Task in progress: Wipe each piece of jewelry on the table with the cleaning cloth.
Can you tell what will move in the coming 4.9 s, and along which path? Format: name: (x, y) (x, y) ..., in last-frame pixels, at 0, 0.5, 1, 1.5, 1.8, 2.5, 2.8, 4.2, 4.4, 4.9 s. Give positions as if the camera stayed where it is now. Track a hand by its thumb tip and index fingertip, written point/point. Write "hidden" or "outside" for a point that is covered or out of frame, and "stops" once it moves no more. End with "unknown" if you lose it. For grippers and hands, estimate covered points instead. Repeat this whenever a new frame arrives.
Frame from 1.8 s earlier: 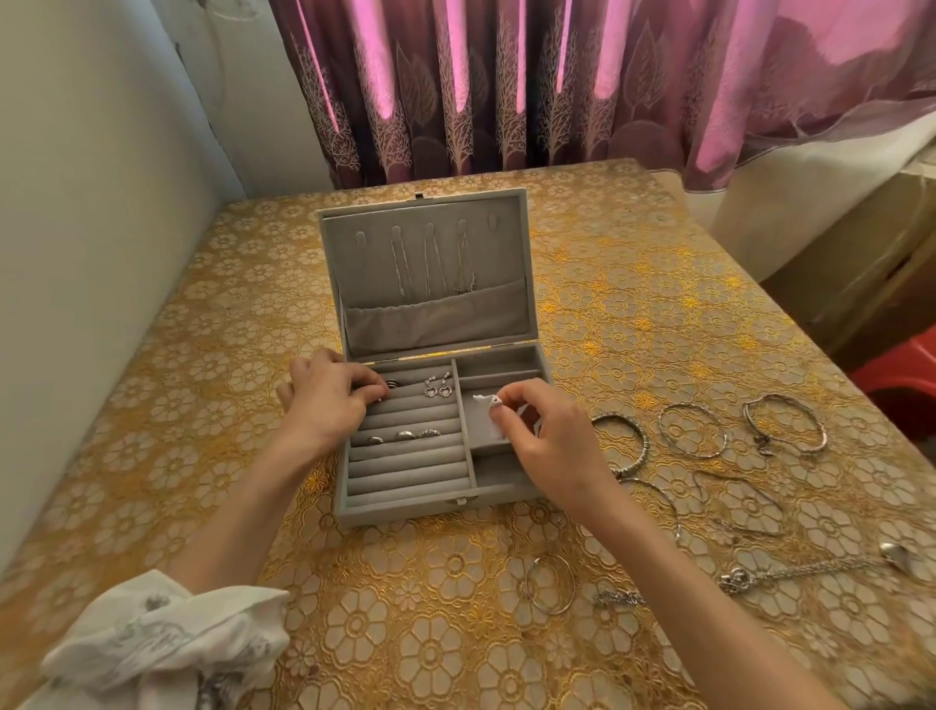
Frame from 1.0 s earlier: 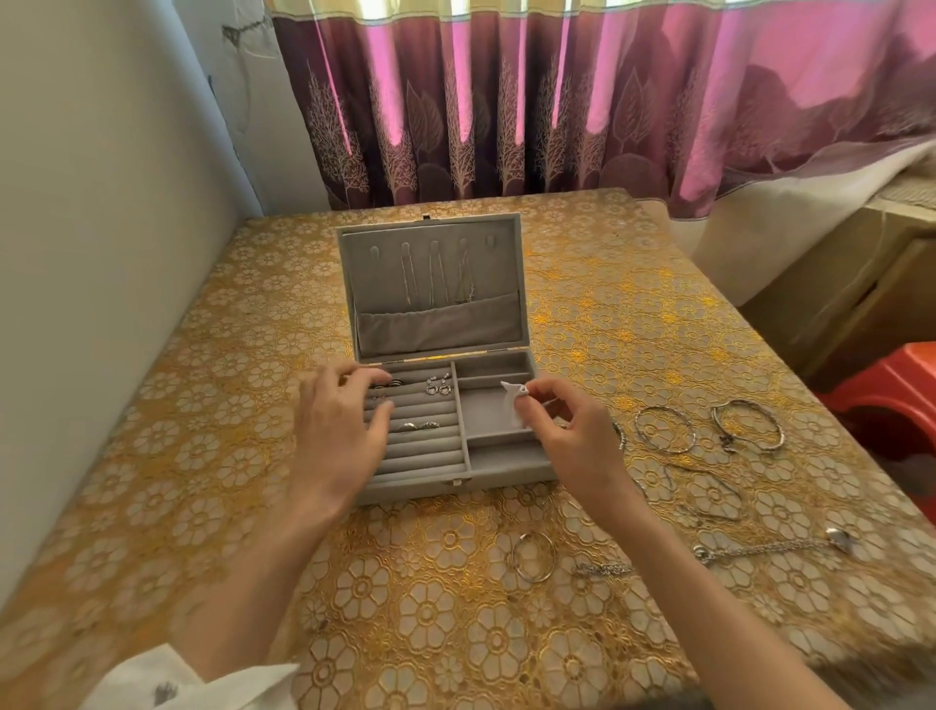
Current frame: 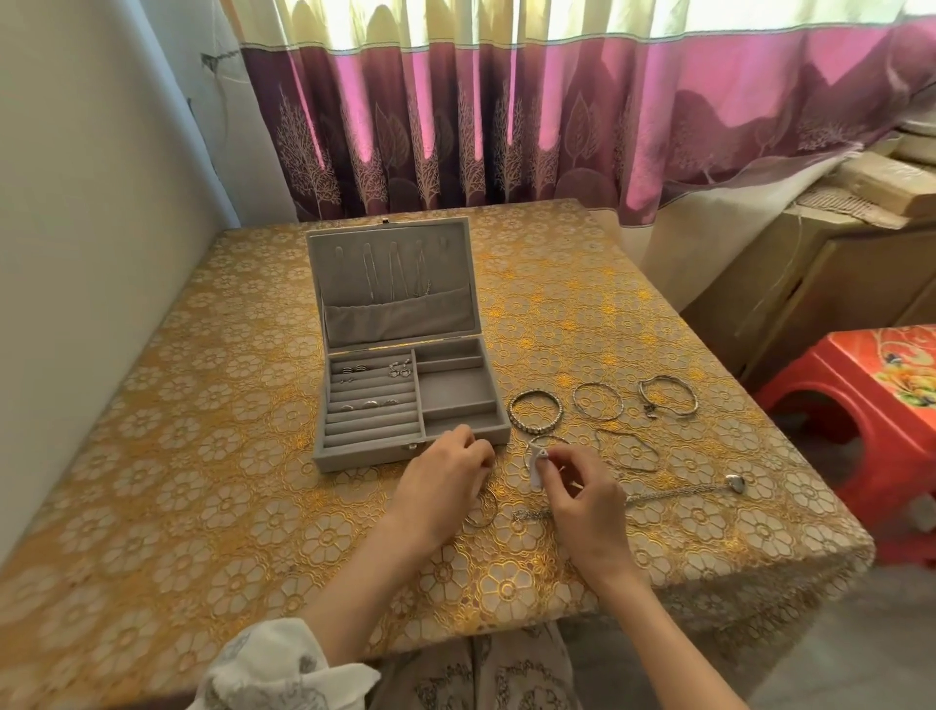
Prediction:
small white cleaning cloth: (537, 468) (458, 486) (443, 522) (439, 523) (438, 526) (433, 516) (436, 528) (445, 409) (446, 384) (440, 372)
small silver earring: hidden (447, 481) (443, 491) (442, 496) (444, 500) (438, 493) (443, 496) (353, 375) (363, 370) (360, 376)
left hand: (493, 456)/(494, 448) (449, 486)/(454, 479) (436, 503)/(445, 496) (435, 506)/(445, 497) (438, 506)/(441, 495) (427, 501)/(435, 494) (431, 510)/(441, 496) (346, 378)/(350, 377) (355, 374)/(355, 371) (348, 380)/(351, 376)
right hand: (537, 460)/(540, 456) (459, 479)/(449, 472) (436, 501)/(434, 512) (437, 506)/(437, 515) (434, 511)/(425, 514) (430, 505)/(421, 497) (431, 510)/(424, 516) (448, 398)/(440, 403) (446, 372)/(439, 378) (440, 363)/(435, 367)

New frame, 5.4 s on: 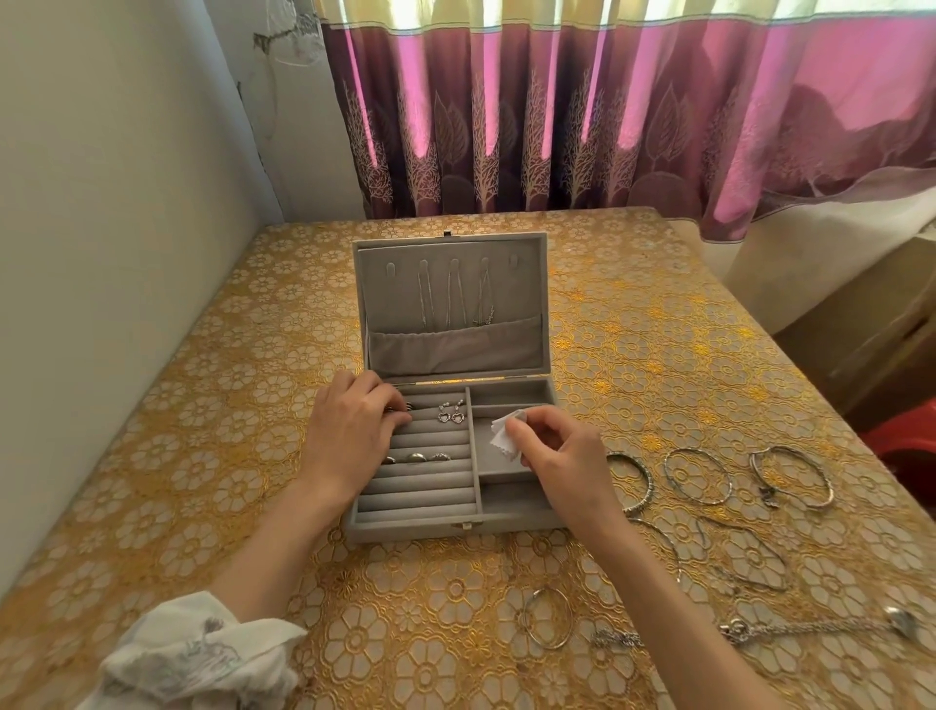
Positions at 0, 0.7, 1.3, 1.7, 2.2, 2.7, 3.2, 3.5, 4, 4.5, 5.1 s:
small white cleaning cloth: (506, 433) (508, 435) (598, 576) (608, 623) (538, 661) (532, 689) (531, 683) (529, 707) (524, 696) (525, 694) (524, 642)
thin silver hoop earring: (548, 618) (548, 618) (548, 618) (529, 621) (517, 652) (513, 665) (509, 656) (503, 684) (504, 657) (502, 671) (493, 636)
left hand: (402, 416)/(397, 414) (388, 430)/(400, 420) (501, 579)/(506, 547) (548, 596)/(543, 583) (513, 638)/(522, 621) (516, 659)/(529, 638) (482, 636)/(492, 628) (500, 657)/(508, 647) (472, 637)/(484, 626) (497, 653)/(509, 654) (468, 626)/(482, 623)
right hand: (505, 423)/(501, 427) (507, 425)/(501, 431) (603, 565)/(589, 564) (610, 607)/(603, 611) (536, 653)/(520, 645) (514, 656)/(511, 665) (523, 646)/(519, 670) (513, 673)/(514, 692) (521, 653)/(519, 685) (513, 659)/(518, 682) (529, 626)/(510, 628)

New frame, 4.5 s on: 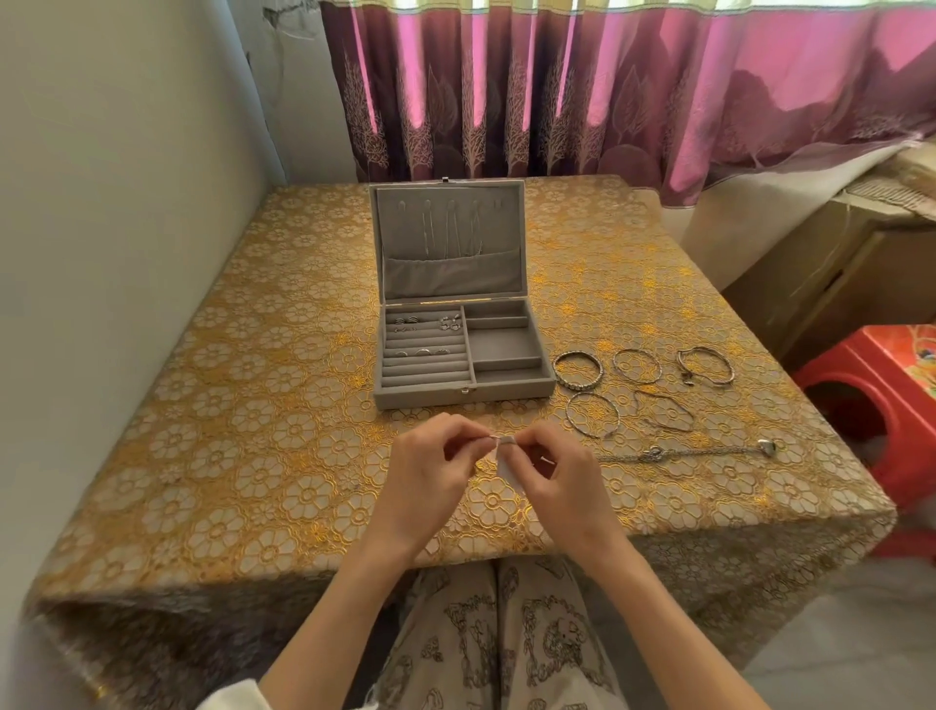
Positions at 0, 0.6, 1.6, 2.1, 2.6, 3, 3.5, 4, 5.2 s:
small white cleaning cloth: (507, 464) (507, 439) (485, 443) (497, 395) (505, 368) (504, 369) (503, 371) (503, 370) (625, 409)
thin silver hoop earring: (493, 447) (486, 435) (472, 423) (407, 370) (407, 366) (406, 361) (409, 375) stops
left hand: (489, 440)/(497, 440) (470, 431)/(478, 432) (470, 410)/(475, 409) (405, 361)/(415, 353) (402, 356)/(412, 344) (406, 355)/(414, 344) (404, 366)/(409, 355) (401, 372)/(405, 359) (538, 407)/(544, 388)
right hand: (500, 446)/(503, 457) (511, 428)/(498, 433) (475, 423)/(473, 430) (493, 373)/(485, 381) (500, 350)/(497, 350) (499, 351)/(497, 353) (499, 352)/(497, 353) (499, 352)/(499, 353) (632, 392)/(627, 383)

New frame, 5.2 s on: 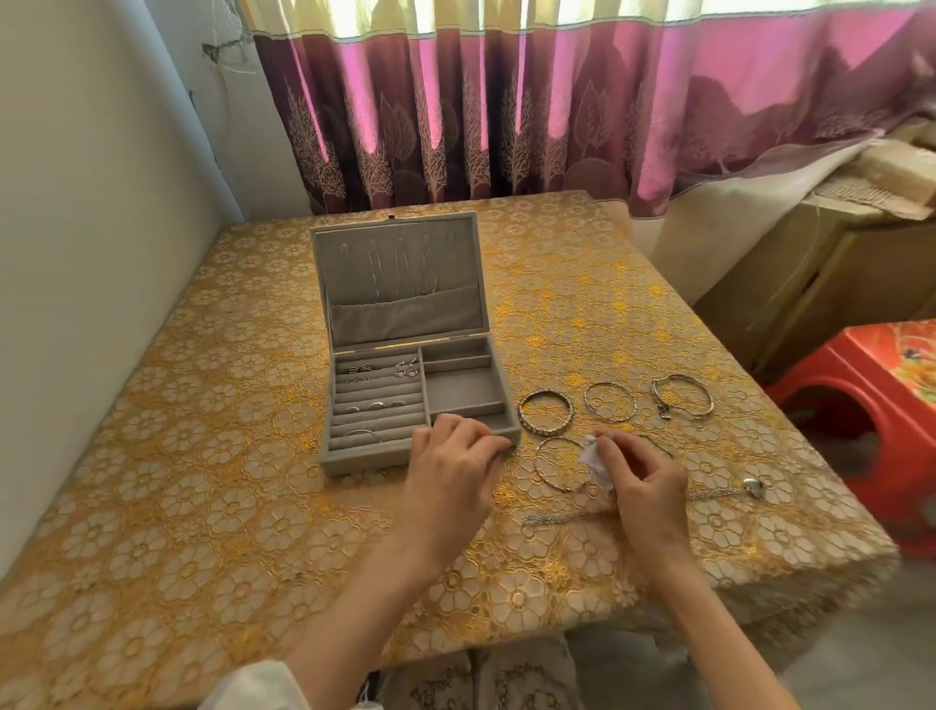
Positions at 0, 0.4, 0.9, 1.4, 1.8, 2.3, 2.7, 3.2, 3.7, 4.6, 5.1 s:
small white cleaning cloth: (595, 460) (604, 458) (598, 456) (504, 510) (463, 560) (450, 569) (440, 571) (445, 572) (455, 573) (463, 563) (440, 567)
thick beaded silver bangle: (546, 411) (550, 411) (562, 403) (459, 535) (420, 569) (414, 572) (426, 576) (426, 579) (417, 574) (427, 577) (421, 582)
left hand: (501, 463)/(507, 441) (536, 417)/(545, 409) (566, 375)/(566, 375) (472, 499)/(479, 498) (429, 528)/(439, 531) (422, 531)/(428, 530) (435, 532)/(441, 532) (428, 537)/(434, 542) (398, 535)/(409, 539) (409, 543)/(431, 567) (413, 541)/(416, 572)
right hand: (602, 440)/(595, 431) (614, 442)/(607, 432) (605, 446)/(601, 424) (499, 495)/(494, 488) (456, 530)/(441, 541) (446, 555)/(437, 549) (438, 552)/(431, 554) (444, 556)/(436, 560) (454, 555)/(447, 567) (462, 543)/(458, 555) (441, 551)/(442, 556)

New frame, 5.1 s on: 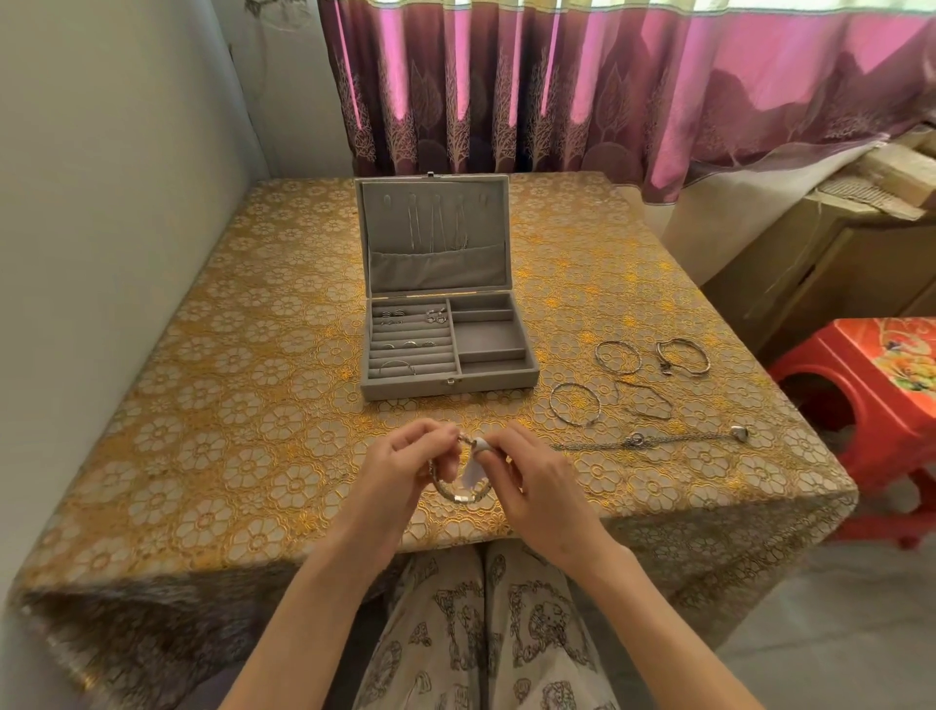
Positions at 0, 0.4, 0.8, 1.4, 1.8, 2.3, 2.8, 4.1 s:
small white cleaning cloth: (475, 463) (490, 472) (489, 472) (498, 467) (493, 454) (487, 441) (483, 441) (499, 446)
thick beaded silver bangle: (462, 468) (464, 485) (465, 457) (480, 467) (470, 466) (469, 469) (470, 470) (482, 476)
left hand: (460, 431)/(461, 457) (461, 450)/(468, 485) (451, 421)/(451, 462) (477, 434)/(487, 464) (472, 434)/(487, 466) (480, 437)/(487, 477) (472, 440)/(483, 475) (491, 439)/(503, 470)
right hand: (479, 447)/(475, 456) (492, 454)/(484, 461) (491, 457)/(484, 465) (501, 457)/(494, 460) (495, 451)/(490, 439) (486, 439)/(483, 431) (488, 440)/(485, 436) (499, 446)/(492, 439)

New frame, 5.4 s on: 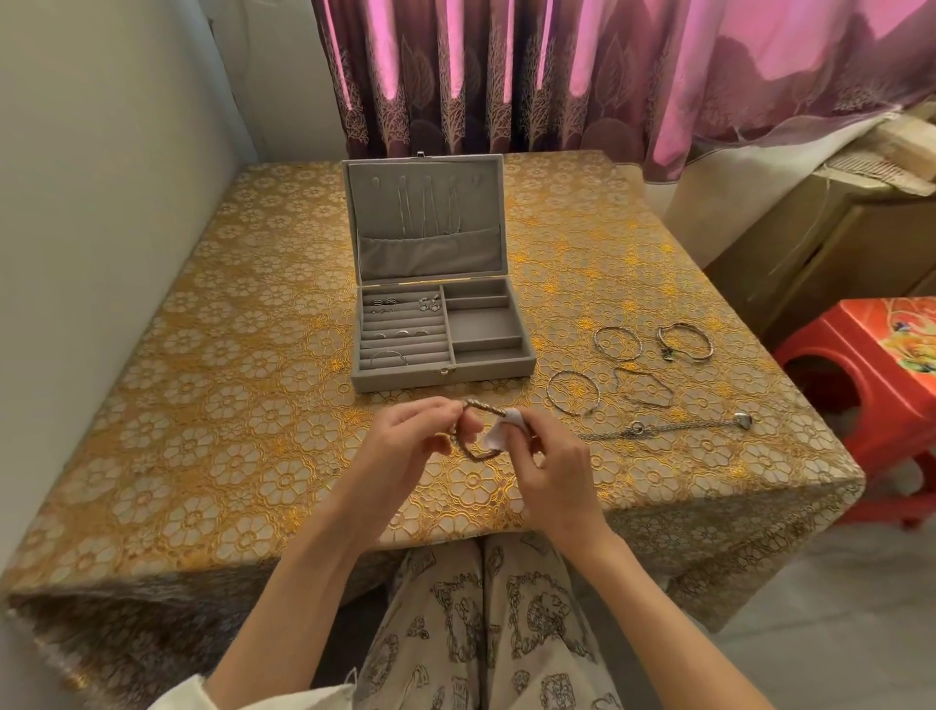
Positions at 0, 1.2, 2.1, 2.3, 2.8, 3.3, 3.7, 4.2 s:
small white cleaning cloth: (503, 429) (529, 315) (552, 328) (574, 329) (624, 376) (628, 409) (554, 406) (500, 430)
thick beaded silver bangle: (480, 430) (473, 297) (487, 319) stops
thin open silver bangle: (573, 392) (573, 392) (573, 392) (573, 392) (573, 392) (564, 405) (478, 394) (469, 428)
left hand: (462, 404)/(489, 431) (467, 263)/(482, 281) (480, 301)/(498, 304) (470, 325)/(493, 331) (574, 383)/(588, 368) (574, 394)/(577, 397) (462, 401)/(478, 389) (452, 430)/(466, 422)
right hand: (505, 425)/(496, 428) (535, 306)/(521, 312) (554, 320)/(539, 324) (576, 321)/(566, 319) (629, 367)/(626, 362) (633, 399)/(628, 396) (556, 397)/(555, 386) (497, 420)/(485, 406)

